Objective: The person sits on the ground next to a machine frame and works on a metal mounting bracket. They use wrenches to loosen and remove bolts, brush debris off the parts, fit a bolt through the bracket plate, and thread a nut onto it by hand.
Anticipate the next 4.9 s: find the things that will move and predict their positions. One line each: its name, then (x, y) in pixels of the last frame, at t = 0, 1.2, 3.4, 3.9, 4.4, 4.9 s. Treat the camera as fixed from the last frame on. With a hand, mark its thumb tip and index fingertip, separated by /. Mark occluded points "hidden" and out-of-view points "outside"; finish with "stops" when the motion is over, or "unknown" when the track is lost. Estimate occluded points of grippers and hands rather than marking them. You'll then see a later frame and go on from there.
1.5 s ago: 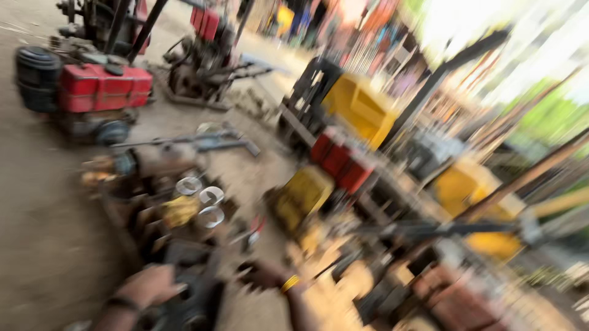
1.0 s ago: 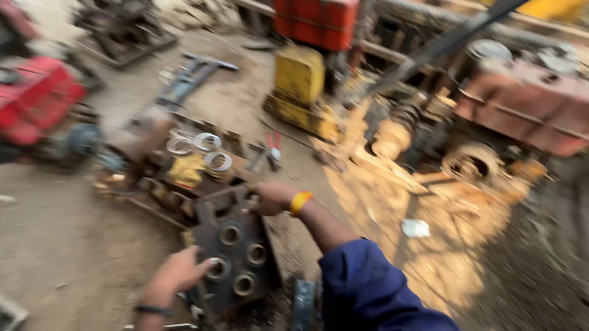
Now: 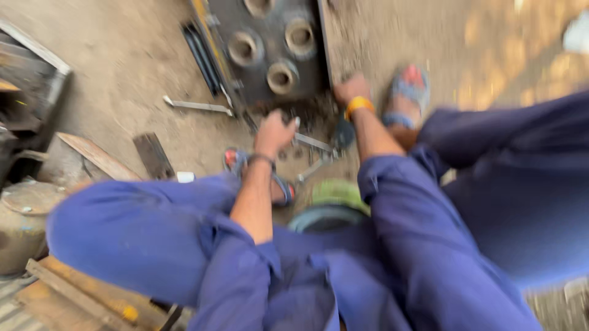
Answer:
flat metal file: (251, 123) (258, 134) (238, 66) hidden hidden hidden
left hand: (305, 128)/(291, 126) (302, 157)/(292, 158) (289, 102)/(284, 101) (267, 28)/(263, 20) outside outside
right hand: (339, 79)/(352, 77) (334, 110)/(370, 106) unknown

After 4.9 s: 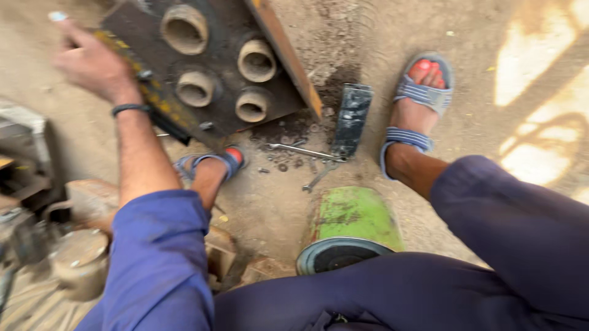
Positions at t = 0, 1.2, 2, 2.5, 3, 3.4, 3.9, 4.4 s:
flat metal file: hidden (349, 90) (316, 52) (330, 83) (352, 76) (313, 32) (322, 48) (312, 50)
left hand: (54, 7)/(91, 36) (54, 36)/(88, 69) (46, 34)/(85, 66) (35, 31)/(76, 67) (24, 32)/(75, 76) (27, 35)/(76, 76) stops
right hand: outside (337, 98)/(321, 76) (313, 68)/(296, 41) (326, 90)/(313, 67) (335, 84)/(324, 63) (305, 45)/(293, 24) (316, 59)/(302, 35) (306, 49)/(302, 36)

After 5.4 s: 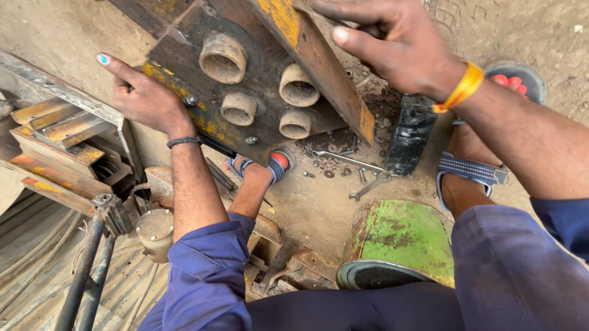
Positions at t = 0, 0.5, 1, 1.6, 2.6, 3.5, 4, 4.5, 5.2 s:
flat metal file: (345, 22) (344, 10) (339, 15) (334, 22) (418, 79) (409, 113) (399, 95) (409, 118) (420, 107)
left hand: (105, 59)/(146, 91) (105, 57)/(147, 89) (107, 57)/(147, 89) (109, 56)/(148, 88) (106, 60)/(143, 86) (103, 60)/(138, 89) (104, 59)/(138, 90) (106, 57)/(140, 90) (139, 46)/(162, 58)
right hand: (333, 34)/(317, 5) (317, 24)/(322, 15) (306, 8)/(316, 2) (324, 29)/outside (397, 98)/(380, 69) (398, 128)/(378, 108) (389, 93)/(370, 90) (389, 106)/(389, 124) (409, 104)/(420, 99)

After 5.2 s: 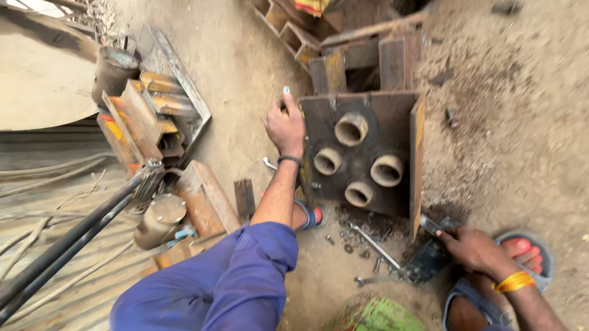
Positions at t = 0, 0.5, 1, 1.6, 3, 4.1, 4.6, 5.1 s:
flat metal file: (446, 236) (495, 177) (447, 219) (431, 162) (392, 136) (450, 213) (575, 230) outside
left hand: (284, 90)/(286, 102) (287, 89)/(289, 104) (276, 90)/(277, 106) (269, 89)/(266, 102) (267, 93)/(265, 102) unknown
right hand: (439, 229)/(448, 231) (476, 206)/(474, 191) (456, 234)/(448, 214) (444, 194)/(440, 170) (427, 167)/(449, 176) (469, 216)/(440, 184) (568, 234)/(571, 227) outside/(484, 325)

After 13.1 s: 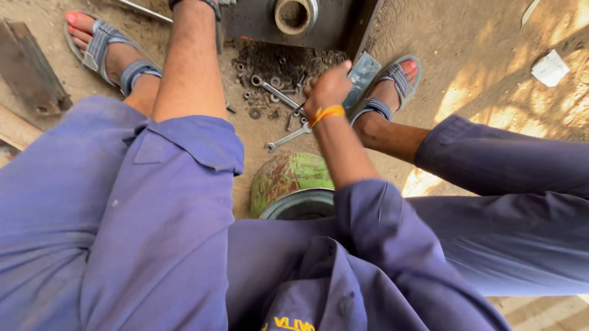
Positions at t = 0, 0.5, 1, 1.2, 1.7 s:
flat metal file: (306, 105) (302, 107) (298, 112) (297, 113) hidden
right hand: (347, 61)/(326, 72) (342, 66)/(321, 76) (327, 62)/(316, 74) (297, 76)/(292, 86) outside/(303, 8)

